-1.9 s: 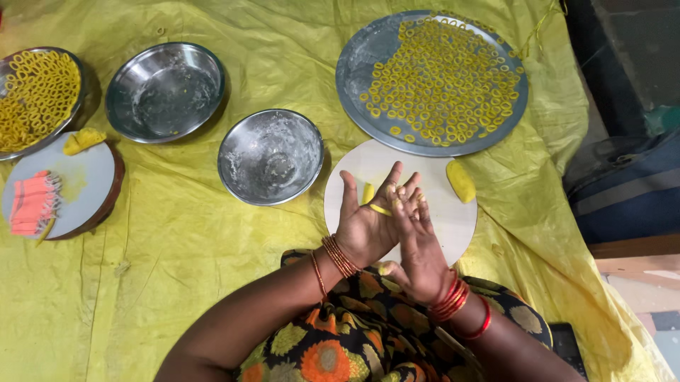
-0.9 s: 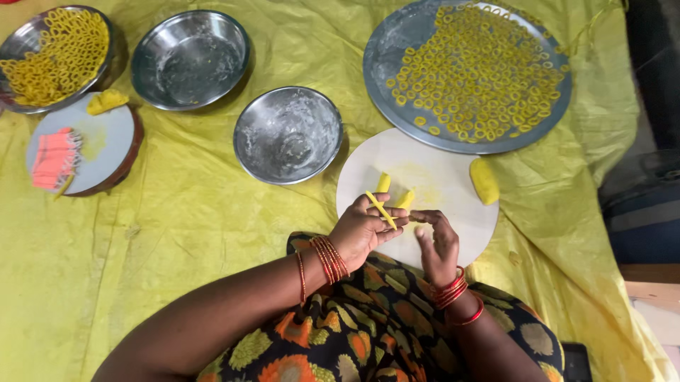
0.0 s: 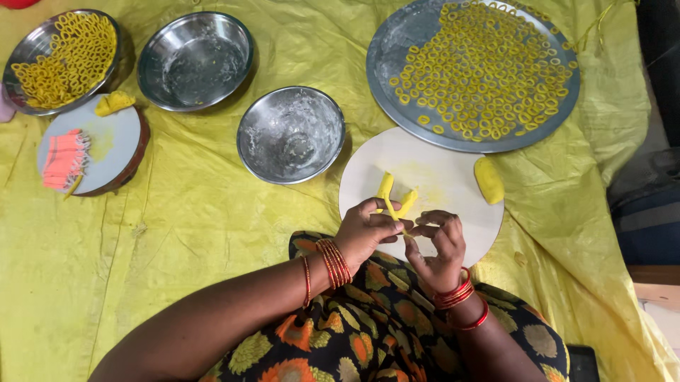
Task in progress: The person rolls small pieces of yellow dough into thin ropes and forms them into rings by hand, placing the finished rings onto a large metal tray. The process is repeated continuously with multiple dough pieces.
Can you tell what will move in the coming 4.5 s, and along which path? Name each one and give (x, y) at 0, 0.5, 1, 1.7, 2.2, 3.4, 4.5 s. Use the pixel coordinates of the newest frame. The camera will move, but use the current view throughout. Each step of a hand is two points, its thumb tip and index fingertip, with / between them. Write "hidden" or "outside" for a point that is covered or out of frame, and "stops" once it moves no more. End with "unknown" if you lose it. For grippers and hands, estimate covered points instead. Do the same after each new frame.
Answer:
thin yellow dough rope: (394, 214) (380, 209) (383, 209) (391, 207) (395, 206) (406, 208) (398, 205)
left hand: (400, 224)/(399, 209) (388, 219)/(391, 197) (390, 208)/(393, 198) (375, 188)/(399, 185) (398, 222)/(400, 185) (396, 199)/(411, 189) (393, 191)/(415, 175)
right hand: (410, 239)/(415, 230) (456, 201)/(450, 194) (429, 207)/(424, 187) (425, 206)/(425, 196) (433, 204)/(434, 193) (420, 223)/(422, 218) (409, 243)/(443, 191)

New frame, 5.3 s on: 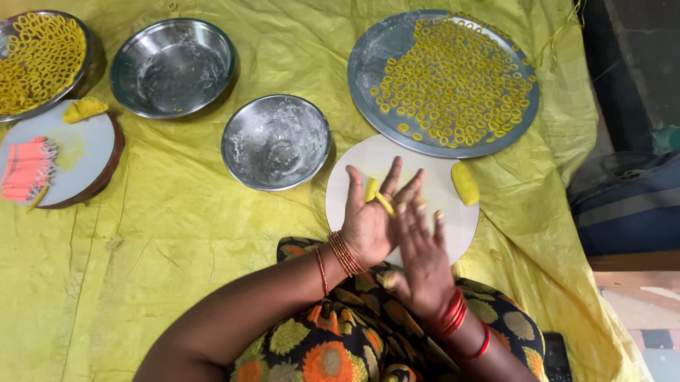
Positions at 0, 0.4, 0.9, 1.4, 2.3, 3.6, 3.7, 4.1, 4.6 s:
thin yellow dough rope: (386, 204) (381, 227) (376, 226) (377, 222) (379, 214) (381, 211) (391, 201) (378, 210) (396, 207)
left hand: (345, 168)/(404, 157) (345, 167)/(406, 158) (355, 171)/(389, 160) (365, 174)/(394, 170) (350, 166)/(403, 159) (346, 166)/(400, 160) (350, 168)/(406, 166) (346, 170)/(401, 170) (376, 185)/(399, 188)
right hand: (389, 272)/(405, 206) (445, 270)/(407, 230) (372, 292)/(378, 226) (381, 282)/(380, 221) (374, 277)/(387, 211) (384, 291)/(390, 221) (391, 264)/(404, 205) (386, 283)/(387, 221) (438, 194)/(438, 179)

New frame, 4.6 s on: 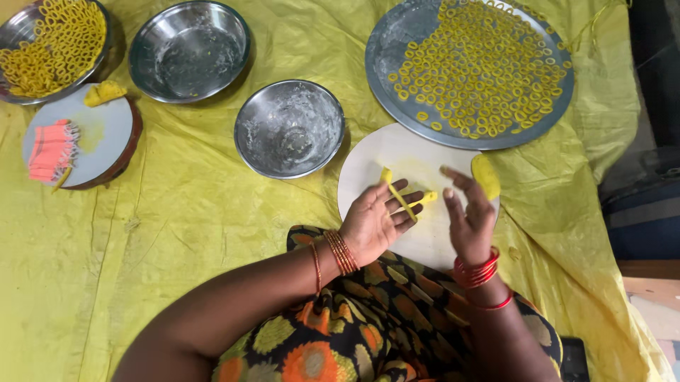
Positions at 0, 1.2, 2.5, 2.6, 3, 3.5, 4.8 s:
thin yellow dough rope: (403, 203) (399, 209) (420, 220) (420, 221) (414, 225) (409, 225) (402, 225)
left hand: (382, 179)/(407, 182) (394, 199)/(402, 194) (404, 215)/(411, 211) (404, 215)/(409, 209) (402, 216)/(407, 210) (405, 223)/(408, 217) (397, 216)/(400, 220)
right hand: (447, 190)/(449, 175) (408, 230)/(413, 214) (432, 219)/(436, 204) (430, 219)/(434, 209) (426, 223)/(423, 215) (416, 226)/(417, 215) (413, 227)/(408, 220)

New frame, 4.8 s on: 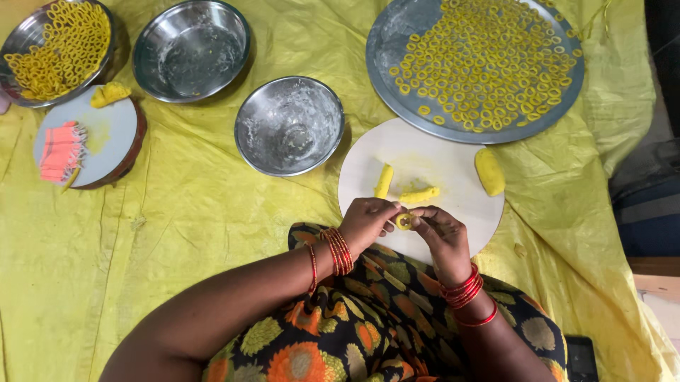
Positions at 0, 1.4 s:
left hand: (399, 211)/(401, 215) (393, 204)/(398, 201)

